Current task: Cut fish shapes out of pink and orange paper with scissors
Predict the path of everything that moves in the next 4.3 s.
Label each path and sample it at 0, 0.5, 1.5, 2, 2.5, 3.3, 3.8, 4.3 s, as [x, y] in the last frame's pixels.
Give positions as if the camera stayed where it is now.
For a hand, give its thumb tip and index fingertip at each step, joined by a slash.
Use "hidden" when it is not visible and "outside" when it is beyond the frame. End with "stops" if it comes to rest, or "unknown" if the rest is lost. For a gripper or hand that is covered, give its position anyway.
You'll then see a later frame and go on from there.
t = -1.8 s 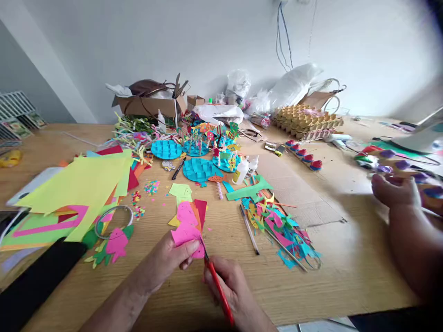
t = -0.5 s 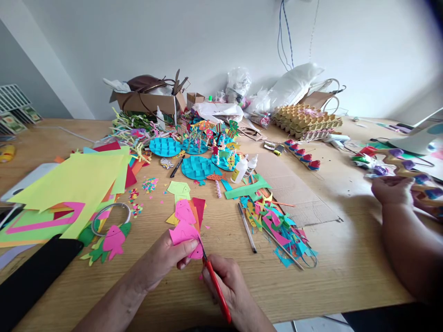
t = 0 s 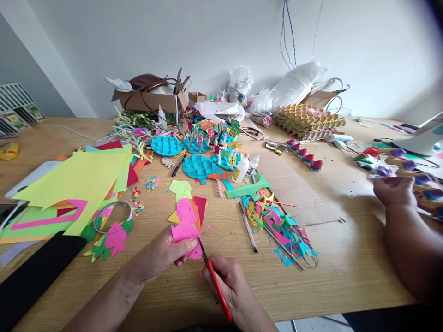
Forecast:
pink paper fish: [188, 236] [187, 236] [188, 238] [191, 232] [193, 232] [195, 232] [195, 231] [196, 229]

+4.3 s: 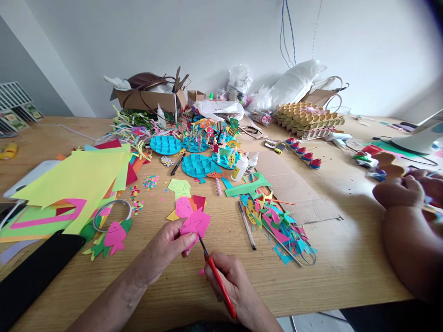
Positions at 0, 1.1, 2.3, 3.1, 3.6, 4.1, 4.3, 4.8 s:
left hand: [197, 234]/[190, 245] [198, 232]/[193, 243] [199, 233]/[193, 242] [203, 234]/[197, 249] [205, 235]/[199, 254] stops
right hand: [201, 264]/[215, 285] [204, 264]/[214, 285] [205, 266]/[218, 285] [208, 262]/[214, 285] [211, 262]/[210, 285] [208, 261]/[213, 286] stops

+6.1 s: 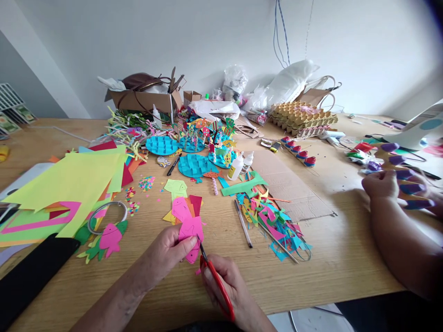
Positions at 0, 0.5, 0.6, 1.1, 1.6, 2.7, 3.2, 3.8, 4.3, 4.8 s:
left hand: [197, 238]/[190, 257] [195, 240]/[186, 256] [194, 242]/[185, 260] [192, 245]/[180, 259] [188, 235]/[183, 245] [188, 237]/[188, 246] [189, 237]/[187, 247] [191, 232]/[184, 245] [198, 233]/[188, 249] [198, 234]/[189, 247]
right hand: [204, 266]/[211, 291] [203, 267]/[211, 290] [202, 268]/[210, 291] [201, 269]/[217, 289] [195, 264]/[207, 288] [197, 267]/[213, 286] [199, 268]/[212, 287] [200, 265]/[212, 283] [201, 261]/[205, 284] [200, 261]/[207, 282]

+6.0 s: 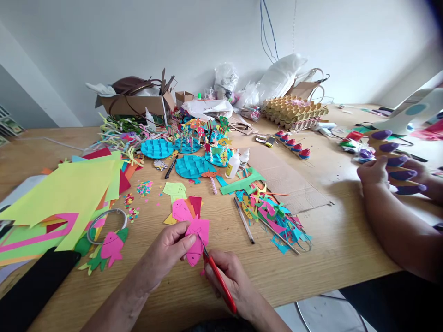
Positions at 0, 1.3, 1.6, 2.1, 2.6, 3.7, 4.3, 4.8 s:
red-handled scissors: [214, 267] [213, 269] [214, 271] [214, 268] [216, 272] stops
pink paper fish: [197, 239] [196, 242] [198, 242] [198, 243] [200, 244] stops
right hand: [201, 263]/[217, 282] [200, 259]/[208, 284] [200, 263]/[207, 286] [199, 264]/[212, 284] [203, 265]/[195, 284] [203, 266]/[197, 287] [206, 265]/[194, 284] [207, 263]/[195, 281]

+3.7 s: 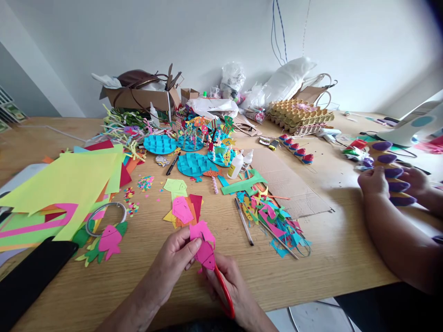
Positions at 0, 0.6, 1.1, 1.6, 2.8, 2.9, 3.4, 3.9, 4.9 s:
red-handled scissors: [217, 275] [217, 275] [217, 273] [219, 275] [218, 275] [218, 275] [217, 271] [235, 239] [216, 222]
pink paper fish: [203, 245] [203, 244] [204, 243] [206, 249] [201, 256] [201, 256] [194, 248] [190, 239] [182, 227]
left hand: [205, 238]/[201, 251] [205, 239]/[199, 254] [206, 236]/[198, 252] [208, 242]/[201, 255] [203, 242]/[196, 259] [204, 242]/[197, 258] [200, 236]/[196, 250] [194, 238]/[193, 244] [192, 226]/[190, 233]
right hand: [203, 265]/[195, 285] [206, 264]/[192, 282] [207, 262]/[194, 278] [204, 264]/[193, 279] [203, 269]/[215, 287] [205, 269]/[217, 287] [208, 263]/[214, 289] [215, 253]/[223, 247] [198, 226]/[204, 224]

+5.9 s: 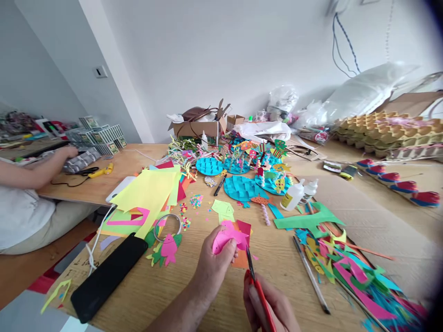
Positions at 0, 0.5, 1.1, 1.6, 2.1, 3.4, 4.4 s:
red-handled scissors: [257, 287] [255, 285] [252, 284] [259, 287] [264, 285] [266, 294] [269, 299]
pink paper fish: [229, 238] [232, 231] [227, 230] [236, 239] [241, 244] [240, 246] [241, 249]
left hand: [237, 238]/[234, 244] [236, 230]/[235, 233] [236, 230]/[233, 230] [245, 241]/[244, 241] [251, 244]/[249, 245] [253, 249]/[256, 252] [252, 253]/[258, 260]

